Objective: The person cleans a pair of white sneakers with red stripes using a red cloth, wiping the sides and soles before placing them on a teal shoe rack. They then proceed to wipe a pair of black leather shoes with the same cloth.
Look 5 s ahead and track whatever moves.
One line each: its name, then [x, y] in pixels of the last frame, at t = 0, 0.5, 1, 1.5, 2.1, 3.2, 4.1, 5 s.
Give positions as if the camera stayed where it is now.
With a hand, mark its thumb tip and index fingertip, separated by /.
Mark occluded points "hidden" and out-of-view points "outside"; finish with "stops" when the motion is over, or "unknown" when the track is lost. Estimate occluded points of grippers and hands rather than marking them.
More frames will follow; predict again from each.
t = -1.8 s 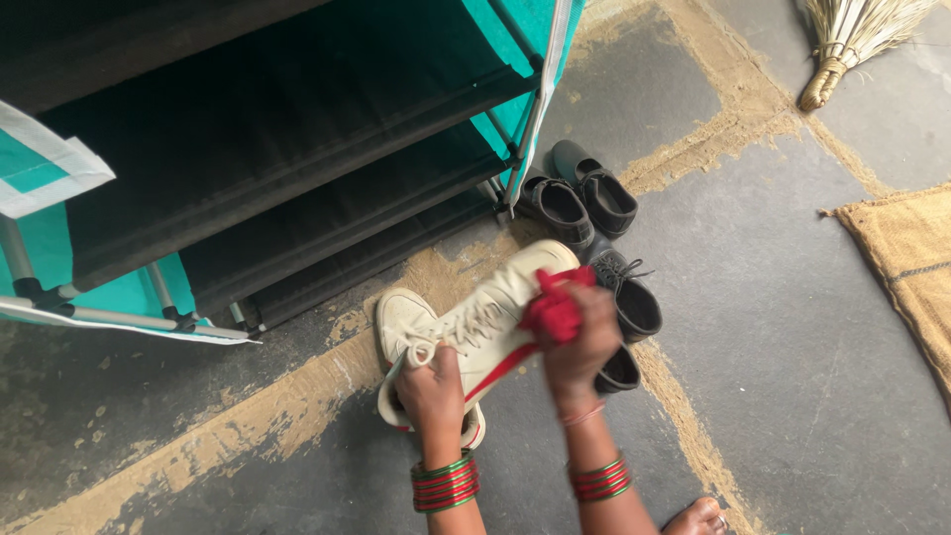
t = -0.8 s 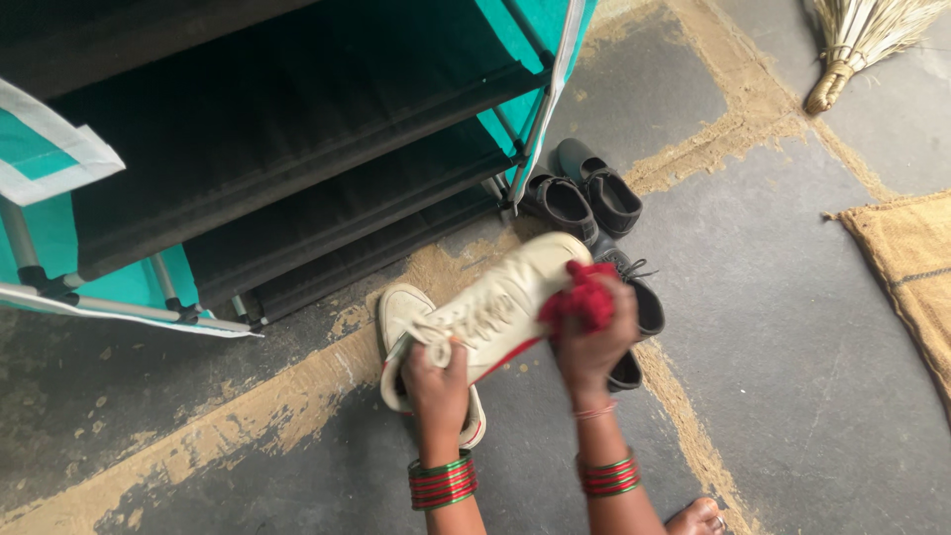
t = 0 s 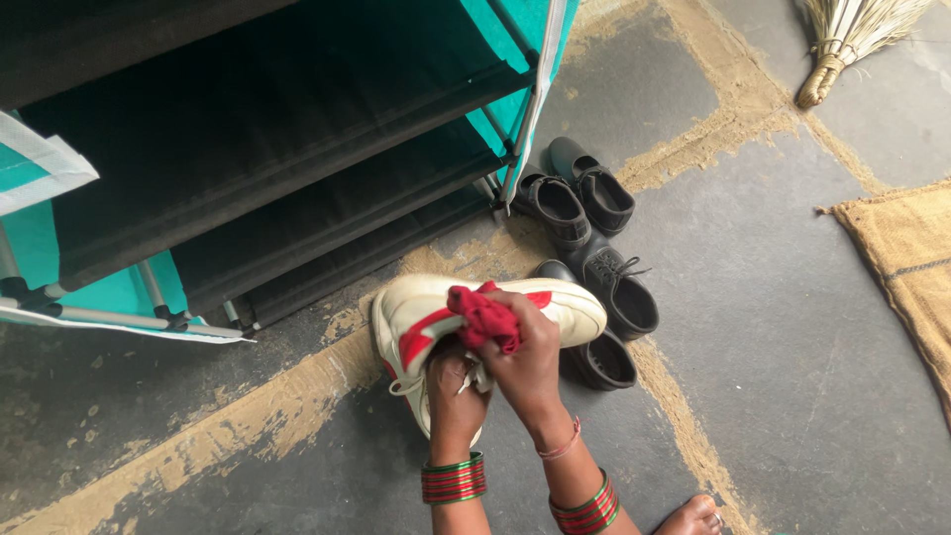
white sneaker with red stripe: [468, 305] [484, 310] [472, 317] [461, 323] [460, 318] [472, 323] [444, 332] [456, 352]
red cloth: [483, 317] [618, 293] [509, 301] [579, 303] [487, 311] [567, 316] [497, 318] [527, 323]
left hand: [488, 362]/[481, 359] [489, 358]/[493, 345] [485, 365]/[493, 360] [443, 363]/[441, 352] [474, 372]/[487, 356] [459, 339]/[482, 334] [475, 347]/[471, 344] [392, 345]/[403, 327]
right hand: [485, 333]/[495, 296] [617, 292]/[631, 280] [502, 312]/[516, 281] [579, 305]/[591, 284] [491, 323]/[498, 291] [586, 294]/[588, 291] [485, 337]/[490, 310] [517, 318]/[525, 301]

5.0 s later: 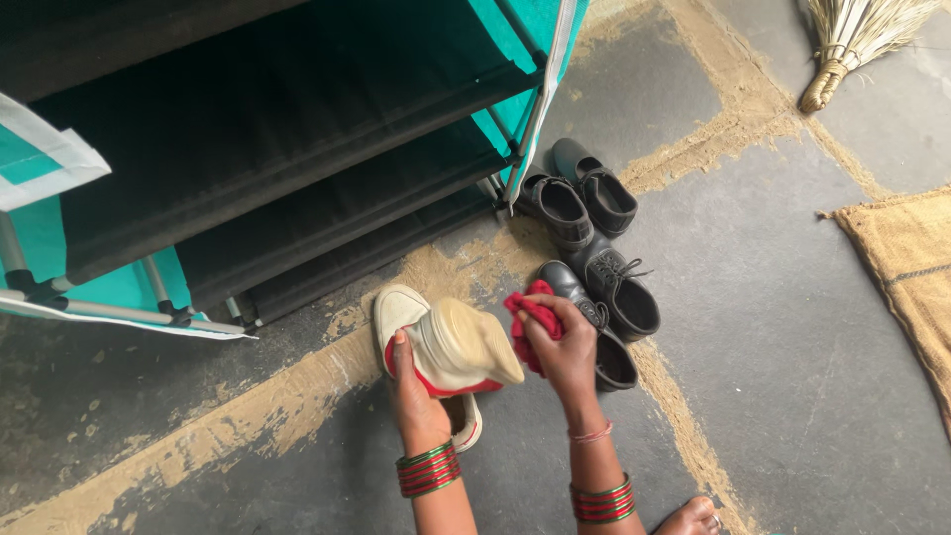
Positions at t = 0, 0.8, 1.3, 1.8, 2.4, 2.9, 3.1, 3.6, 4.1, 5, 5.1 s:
white sneaker with red stripe: [461, 349] [457, 355] [436, 355] [441, 353] [465, 360] [510, 341] [494, 322] [483, 341] [495, 347] [502, 330] [505, 317]
white sneaker with red stripe: [401, 320] [401, 320] [401, 320] [401, 320] [401, 320] [401, 320] [401, 320] [401, 320] [405, 414] [417, 395] [410, 384]
red cloth: [532, 321] [500, 323] [501, 365] [510, 346] [533, 370] [595, 396] [604, 384] [569, 408] [551, 455] [518, 433] [515, 430]
left hand: [397, 341]/[408, 324] [420, 335]/[421, 322] [373, 348]/[381, 337] [381, 341]/[385, 327] [424, 339]/[421, 323] [562, 367]/[536, 335] [533, 381]/[530, 364] [501, 378]/[497, 376] [494, 449]/[452, 427] [486, 418]/[473, 417] [483, 410]/[471, 412]
right hand: [522, 315]/[530, 299] [484, 333]/[487, 312] [500, 377]/[487, 360] [504, 352]/[501, 329] [529, 363]/[530, 346] [571, 374]/[566, 363] [595, 378]/[588, 365] [543, 379]/[556, 383] [525, 442]/[529, 394] [519, 415]/[531, 398] [519, 411]/[530, 395]

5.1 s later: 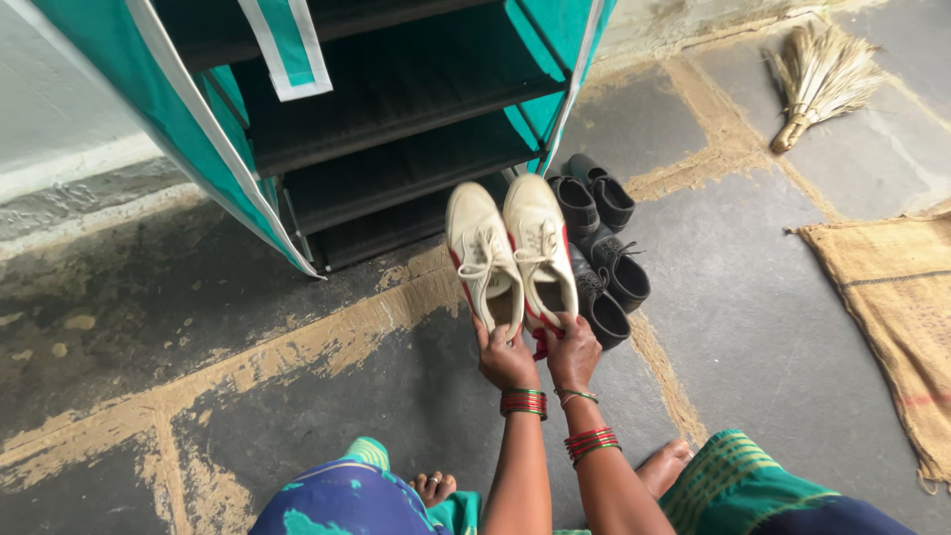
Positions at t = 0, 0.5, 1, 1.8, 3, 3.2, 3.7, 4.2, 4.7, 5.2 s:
white sneaker with red stripe: [541, 253] [576, 137] [557, 85] [486, 24] outside outside outside outside stops
white sneaker with red stripe: [483, 260] [477, 161] [438, 104] [389, 14] outside stops
red cloth: [541, 345] [560, 294] [572, 239] [508, 94] [500, 79] [510, 69] [508, 86] [535, 196] [545, 270] [544, 221]
left hand: [518, 324]/[509, 324] [529, 283]/[522, 278] [490, 217]/[474, 210] [429, 53]/[405, 28] [433, 37]/outside [436, 47]/outside [441, 48]/[344, 5] [428, 101]/[354, 72] [466, 155]/[403, 124] [454, 130]/[388, 115]
right hand: [545, 330]/[555, 318] [573, 266]/[586, 255] [574, 197]/[601, 168] [494, 50]/[520, 19] [486, 47]/outside [496, 34]/outside [493, 61]/outside [526, 164]/[539, 147] [542, 243]/[552, 232] [542, 197]/[550, 184]

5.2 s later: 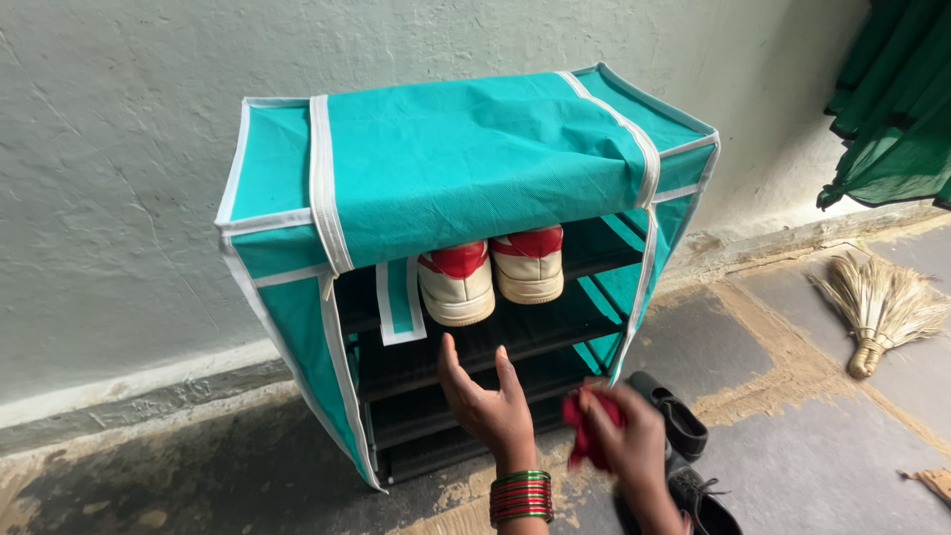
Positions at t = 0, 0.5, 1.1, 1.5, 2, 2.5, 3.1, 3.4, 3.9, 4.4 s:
white sneaker with red stripe: [455, 282] [458, 272] [457, 271] [454, 275] [473, 263] [473, 263] [473, 263] [473, 263] [473, 263] hidden
red cloth: [590, 427] [556, 313] [552, 308] [560, 330] [648, 488] outside outside outside outside outside
black lace-up leather shoe: [626, 517] [626, 517] [626, 517] [626, 517] [626, 517] [626, 517] [626, 517] [712, 449] [690, 452] [692, 448]
left hand: [501, 346]/[443, 336] [496, 306]/[433, 287] [486, 301]/[427, 277] [485, 305]/[421, 288] [602, 402]/[576, 375] [664, 505]/[649, 488] outside/[679, 530] outside outside/[619, 534] [633, 517]/[628, 527]
right hand: [585, 402]/[593, 387] [537, 292]/[567, 250] [531, 292]/[564, 248] [547, 306]/[576, 269] [652, 456]/[664, 445] [739, 504]/[748, 503] [774, 518]/[776, 520] [771, 518]/[772, 519] [762, 513]/[761, 512] [720, 522]/[708, 518]

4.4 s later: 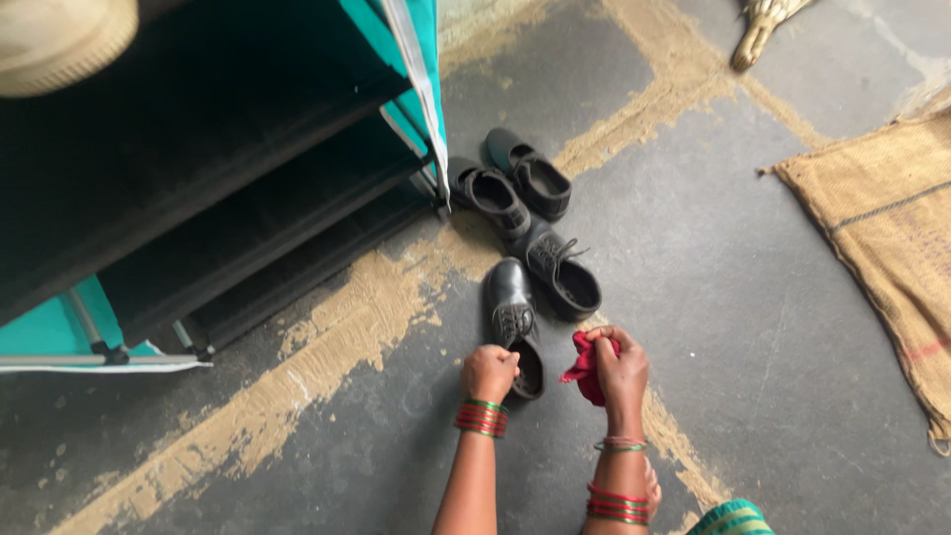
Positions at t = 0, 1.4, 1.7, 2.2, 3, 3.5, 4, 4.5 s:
red cloth: [588, 366] [573, 344] [592, 339] [602, 406] [542, 369] [577, 357] [536, 346] [531, 359]
black lace-up leather shoe: [513, 324] [477, 303] [475, 304] [496, 317] [492, 310] [493, 314] [480, 304] [495, 307]
left hand: [517, 353]/[513, 362] [516, 337]/[513, 332] [517, 339]/[515, 338] [507, 384]/[504, 377] [511, 339]/[511, 340] [424, 304]/[420, 303] [519, 329]/[515, 321] [504, 328]/[503, 324]
right hand: [602, 338]/[591, 336] [569, 312]/[570, 305] [592, 306]/[594, 300] [574, 377]/[569, 371] [533, 346]/[533, 326] [573, 326]/[580, 328] [534, 315]/[538, 309] [526, 338]/[527, 322]

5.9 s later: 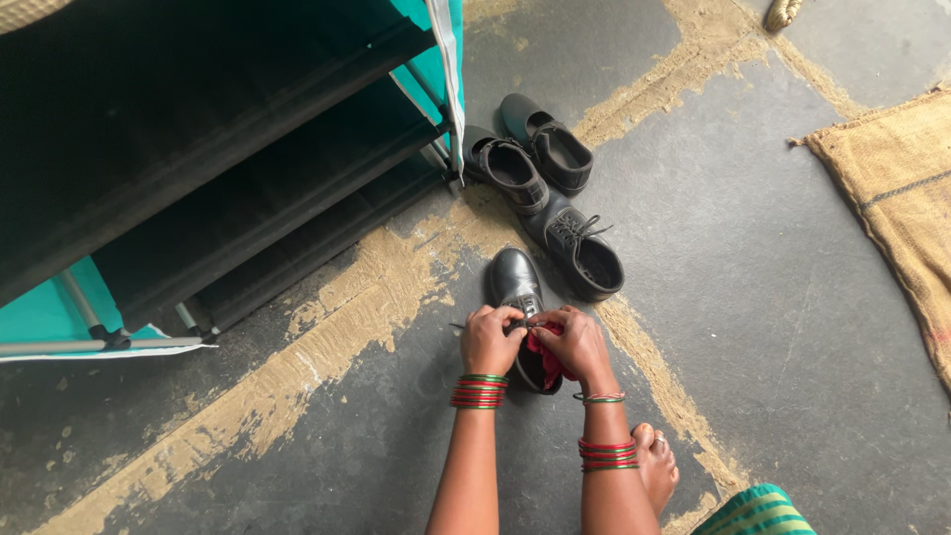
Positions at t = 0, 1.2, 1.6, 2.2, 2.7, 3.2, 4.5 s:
red cloth: [545, 354] [543, 344] [549, 334] [541, 339] [538, 342] [544, 328] [537, 334]
left hand: [520, 326]/[517, 317] [519, 314]/[513, 314] [492, 309]/[493, 310] [506, 312]/[502, 309] [517, 317]/[512, 310] [500, 296]/[500, 296] [511, 300]/[510, 292]
right hand: [537, 331]/[536, 319] [542, 317]/[540, 311] [549, 305]/[553, 302] [544, 309]/[545, 305] [532, 314]/[533, 307] [547, 296]/[543, 291] [534, 306]/[528, 296]

